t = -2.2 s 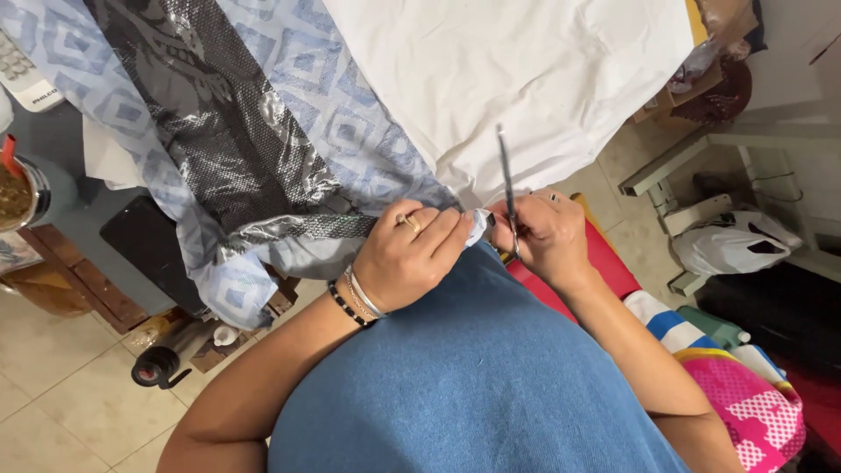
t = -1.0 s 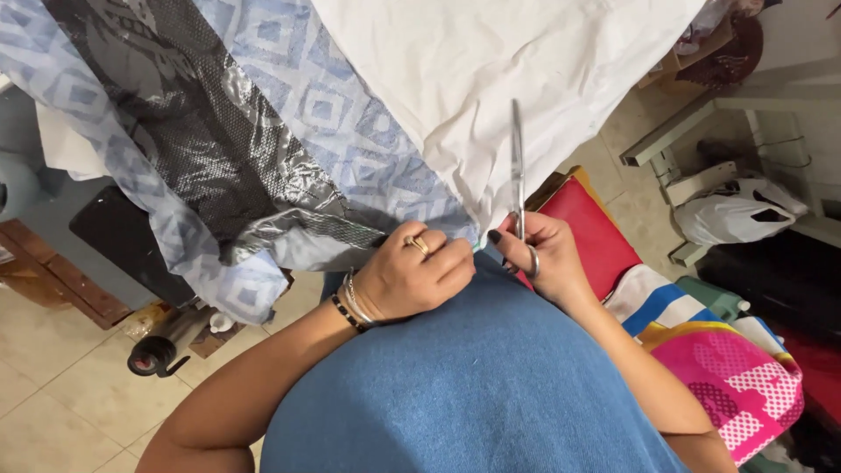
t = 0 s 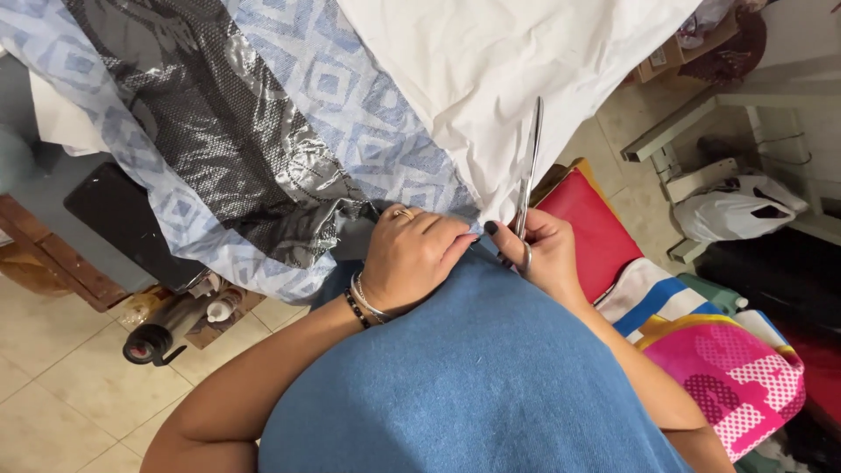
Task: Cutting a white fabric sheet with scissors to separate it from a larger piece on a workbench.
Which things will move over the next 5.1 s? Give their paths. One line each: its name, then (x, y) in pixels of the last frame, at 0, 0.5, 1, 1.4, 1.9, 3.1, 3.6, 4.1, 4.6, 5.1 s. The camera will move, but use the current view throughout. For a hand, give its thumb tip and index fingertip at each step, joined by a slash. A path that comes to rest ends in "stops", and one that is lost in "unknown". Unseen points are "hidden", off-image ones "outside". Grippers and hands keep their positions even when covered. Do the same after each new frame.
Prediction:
metal scissors: (527, 191) (537, 184) (573, 164) (554, 275) (540, 269) (538, 261) (537, 259) (544, 256) (491, 188) (504, 182)
white and blue patterned fabric sheet with black strip: (371, 112) (370, 105) (369, 91) (372, 90) (369, 96) (371, 101) (370, 102) (368, 100) stops
left hand: (471, 236)/(463, 229) (467, 226)/(462, 219) (473, 218)/(464, 211) (478, 221)/(470, 205) (480, 216)/(471, 200) (476, 210)/(466, 200) (476, 209)/(467, 199) (469, 208)/(460, 197) (465, 215)/(460, 196) (460, 210)/(456, 214)
right hand: (492, 229)/(498, 228) (502, 224)/(509, 237) (528, 227)/(535, 228) (569, 328)/(581, 332) (555, 328)/(567, 327) (545, 317)/(563, 309) (541, 311)/(559, 303) (547, 308)/(563, 298) (491, 212)/(501, 207) (487, 214)/(496, 208)

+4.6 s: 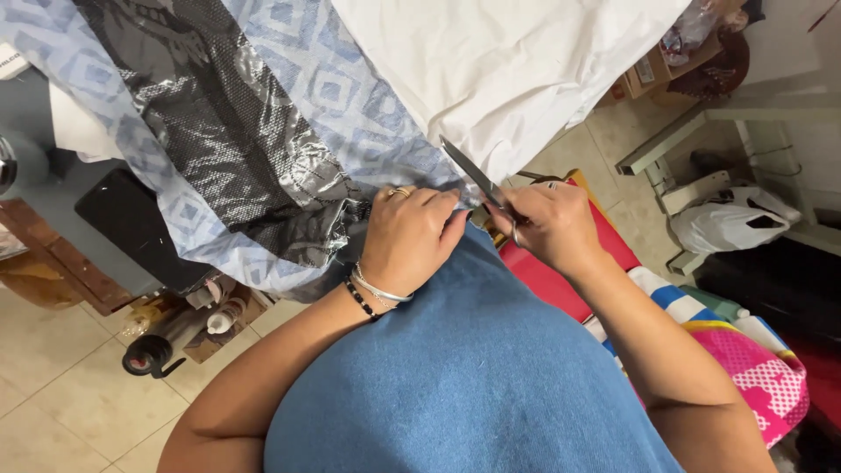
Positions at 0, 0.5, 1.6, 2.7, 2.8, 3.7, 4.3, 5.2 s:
metal scissors: (486, 188) (498, 181) (512, 195) (484, 132) (490, 129) (510, 134) (515, 136) (529, 112)
white and blue patterned fabric sheet with black strip: (365, 102) (366, 100) (377, 109) (355, 75) (355, 75) (357, 74) (355, 73) (360, 51)
left hand: (462, 213)/(457, 195) (456, 208)/(453, 212) (474, 228)/(468, 233) (451, 186)/(457, 177) (450, 187)/(454, 180) (462, 204)/(468, 200) (462, 191)/(465, 165) (468, 186)/(477, 178)
right hand: (486, 211)/(496, 206) (482, 212)/(491, 207) (489, 220)/(494, 213) (478, 184)/(485, 179) (481, 182)/(489, 180) (498, 177)/(509, 173) (507, 172)/(513, 166) (501, 145)/(510, 143)

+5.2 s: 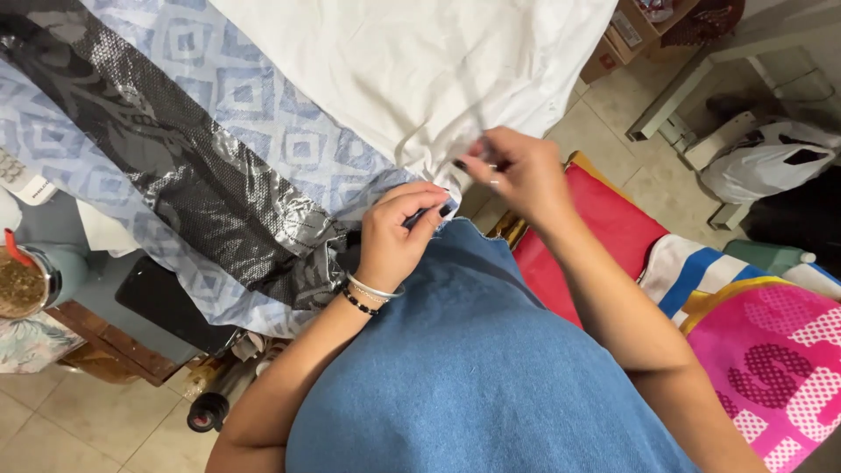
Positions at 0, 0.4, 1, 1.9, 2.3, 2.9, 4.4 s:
metal scissors: (481, 125) (508, 248) (508, 251) (500, 259) (516, 242) (440, 176) (492, 215)
white and blue patterned fabric sheet with black strip: (309, 112) (308, 119) (307, 121) (307, 117) (305, 118) (313, 121) (366, 162)
left hand: (440, 207)/(445, 197) (432, 198)/(431, 187) (432, 201)/(436, 190) (432, 204)/(435, 195) (425, 200)/(425, 191) (425, 208)/(424, 201) (454, 258)/(445, 267)
right hand: (461, 162)/(471, 157) (516, 303)/(527, 292) (508, 302)/(533, 289) (502, 309)/(520, 301) (511, 301)/(522, 283) (444, 209)/(459, 210) (492, 230)/(502, 224)

